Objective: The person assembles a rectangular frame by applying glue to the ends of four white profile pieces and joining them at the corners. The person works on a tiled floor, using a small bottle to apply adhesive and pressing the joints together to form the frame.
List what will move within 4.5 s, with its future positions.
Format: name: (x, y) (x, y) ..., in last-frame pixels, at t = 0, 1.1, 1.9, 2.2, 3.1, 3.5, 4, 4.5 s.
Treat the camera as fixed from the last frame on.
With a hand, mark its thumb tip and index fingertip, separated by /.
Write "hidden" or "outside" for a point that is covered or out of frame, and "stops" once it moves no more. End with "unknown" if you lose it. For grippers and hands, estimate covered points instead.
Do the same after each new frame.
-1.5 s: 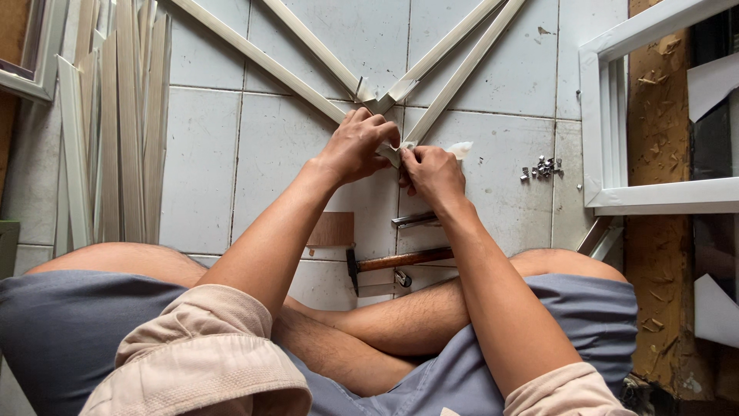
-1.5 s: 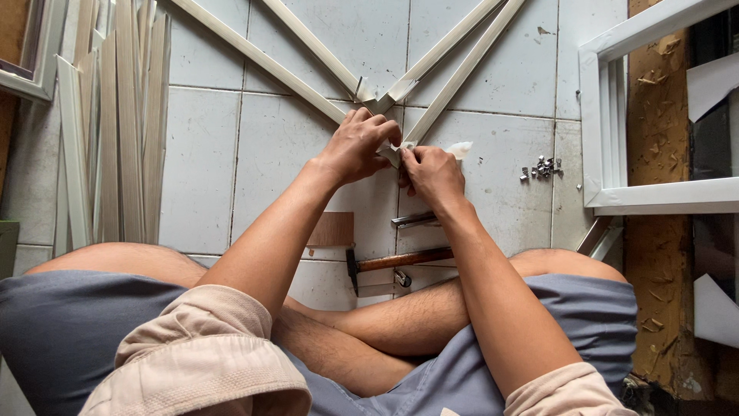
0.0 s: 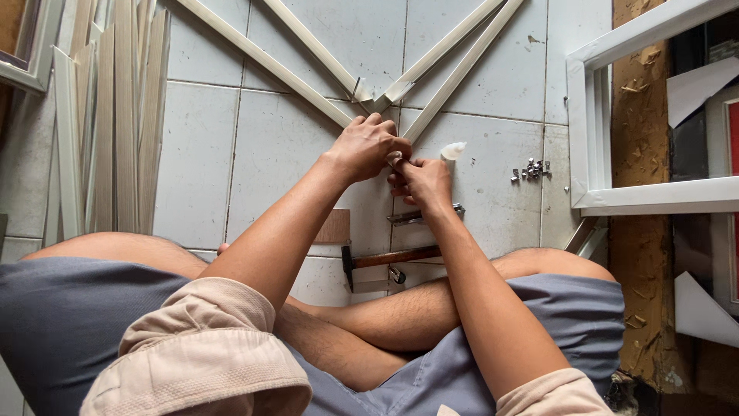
small white glue bottle: (451, 154) (426, 174) (417, 171) (407, 185) (396, 184) stops
right hand: (392, 161)/(392, 170) (420, 171)/(419, 175) (408, 167)/(412, 172) (399, 184)/(411, 187) (389, 189)/(404, 194) stops

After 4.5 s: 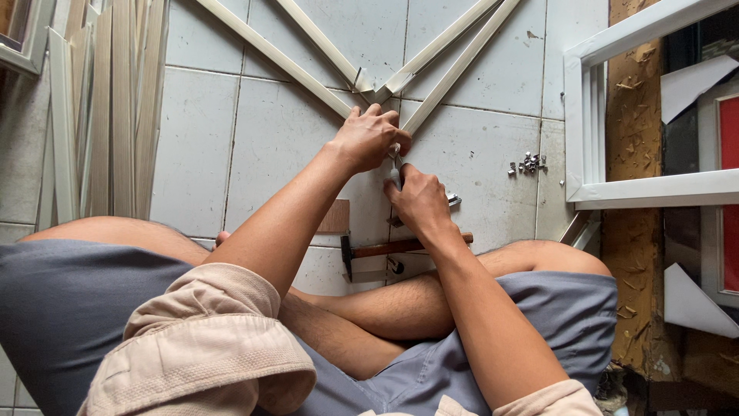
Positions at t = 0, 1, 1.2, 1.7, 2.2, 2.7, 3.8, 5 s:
white L-shaped frame half: (318, 89) (316, 88) (316, 88) (316, 88) (315, 87) (305, 79) (293, 72) (294, 89)
small white glue bottle: (395, 176) (465, 129) (461, 135) stops
left hand: (389, 150)/(398, 156) (390, 151)/(398, 156) (388, 155)/(399, 157) (386, 153)/(398, 155) (389, 151)/(397, 151) (391, 161)/(391, 133) (389, 165)/(376, 137) (317, 121)/(304, 135)
right hand: (388, 181)/(401, 186) (425, 153)/(447, 135) (390, 159)/(412, 147) (396, 165)/(412, 150) (394, 162)/(413, 151) (423, 152)/(432, 140) (416, 139)/(414, 141) (404, 136)/(401, 132)

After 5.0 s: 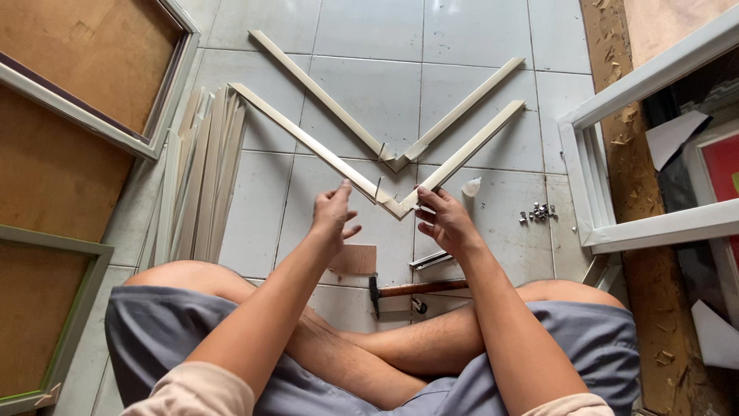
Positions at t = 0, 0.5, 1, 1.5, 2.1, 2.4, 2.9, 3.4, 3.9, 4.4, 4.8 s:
white L-shaped frame half: (331, 159) (333, 124) (364, 104) (363, 123) (359, 121) (359, 123) stops
small white glue bottle: (470, 190) (470, 190) (470, 190) (470, 190) (452, 188) (418, 205) (411, 210) stops
left hand: (348, 181)/(338, 194) (365, 167)/(347, 144) (380, 170)/(374, 136) (385, 187)/(377, 159) (385, 185)/(374, 157) stops
right hand: (419, 191)/(417, 188) (405, 199)/(407, 190) (393, 218)/(385, 209) (429, 207)/(413, 186) (442, 185)/(442, 180) (413, 208)/(413, 196) (409, 213)/(405, 204) stops

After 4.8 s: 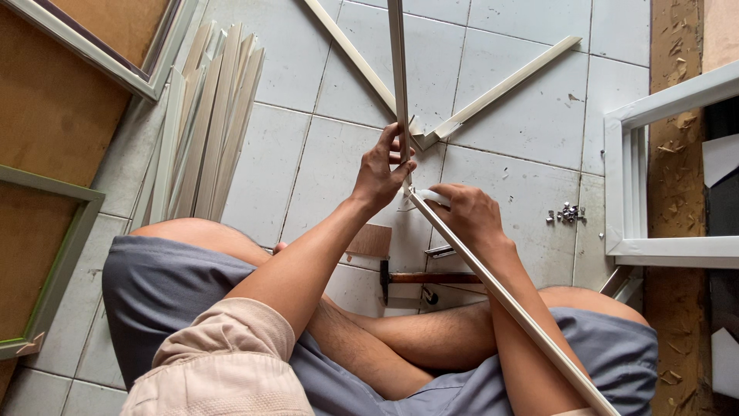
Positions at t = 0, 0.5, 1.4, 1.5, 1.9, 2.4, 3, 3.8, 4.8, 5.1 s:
white L-shaped frame half: (401, 92) (402, 92) (403, 92) (402, 92) (371, 89) (372, 104) (361, 105) (340, 104) (343, 115) (375, 88)
small white glue bottle: (434, 198) (476, 177) (442, 197) (444, 194) (439, 199) (456, 199) (445, 194) (511, 188) (545, 211) (545, 211)
left hand: (413, 164)/(407, 126) (414, 165)/(408, 125) (413, 165)/(408, 126) (413, 165)/(407, 125) (408, 147)/(390, 121) (424, 158)/(397, 147) (416, 139)/(398, 134) (391, 124)/(374, 127) (384, 145)/(376, 146) (417, 137)/(377, 116)
right hand: (430, 200)/(427, 192) (469, 182)/(471, 167) (433, 238)/(443, 216) (426, 239)/(435, 211) (448, 185)/(447, 177) (470, 171)/(461, 176) (473, 156)/(451, 154) (514, 183)/(516, 177) (466, 176)/(443, 182) (469, 170)/(455, 168)

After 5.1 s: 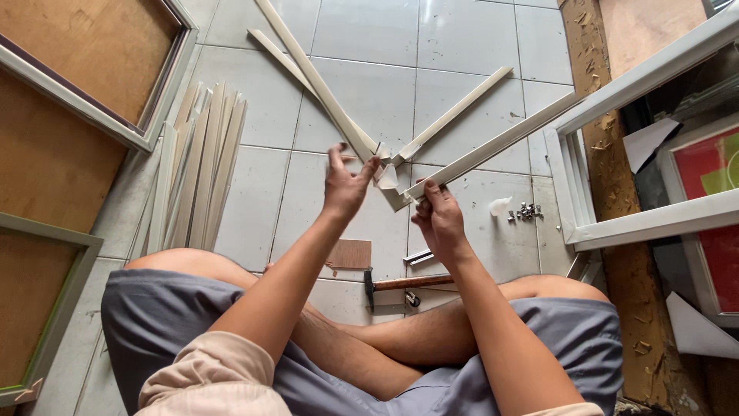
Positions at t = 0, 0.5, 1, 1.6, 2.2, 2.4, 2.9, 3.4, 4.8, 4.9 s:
white L-shaped frame half: (341, 121) (412, 111) (295, 132) (297, 154) (301, 153) (301, 153) (302, 154) (295, 146) (331, 140) (330, 143)
small white glue bottle: (499, 208) (499, 208) (497, 206) (395, 200) (390, 207) (390, 207) (391, 208) (459, 185) (473, 206) (473, 206)
left hand: (380, 158)/(346, 145) (414, 153)/(415, 139) (331, 159)/(328, 153) (332, 170)/(330, 171) (336, 169)/(332, 171) (338, 169)/(333, 170) (338, 170)/(334, 171) (332, 166)/(329, 167) (356, 158)/(348, 157) (353, 160)/(345, 159)
right hand: (429, 181)/(418, 181) (408, 176)/(419, 155) (489, 206)/(497, 204) (389, 205)/(398, 206) (383, 207)/(389, 205) (383, 207)/(388, 205) (385, 209)/(390, 207) (456, 186)/(458, 182) (422, 183)/(409, 181) (418, 185)/(405, 181)

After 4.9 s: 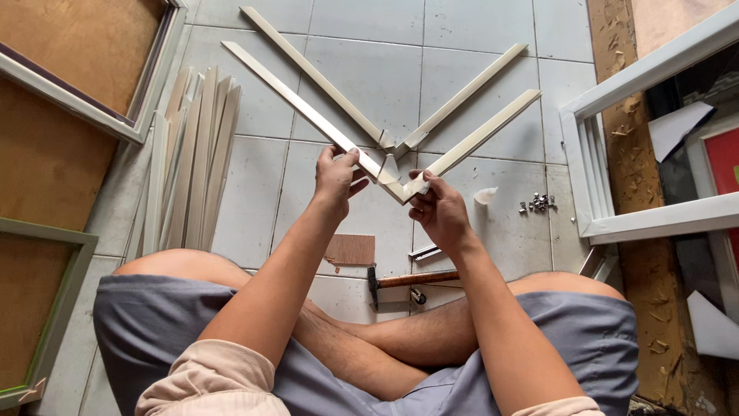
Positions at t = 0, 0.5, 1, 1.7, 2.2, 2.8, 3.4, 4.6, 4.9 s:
white L-shaped frame half: (331, 132) (326, 98) (325, 130) (330, 139) (327, 157) (329, 132) (328, 135) (334, 138) (301, 157)
white L-shaped frame half: (336, 97) (336, 97) (336, 97) (336, 97) (336, 97) (336, 97) (336, 97) (277, 77) (277, 40)
left hand: (356, 150)/(348, 148) (357, 118)/(340, 108) (358, 159)/(347, 149) (356, 159)/(345, 148) (362, 185)/(353, 177) (357, 152)/(348, 148) (364, 158)/(354, 151) (317, 143)/(311, 143) (335, 204)/(342, 97)
right hand: (426, 176)/(411, 172) (439, 154)/(418, 152) (425, 185)/(413, 181) (426, 183)/(410, 182) (432, 207)/(415, 206) (440, 172)/(421, 174) (398, 208)/(391, 208) (456, 168)/(440, 151) (452, 171)/(438, 161)

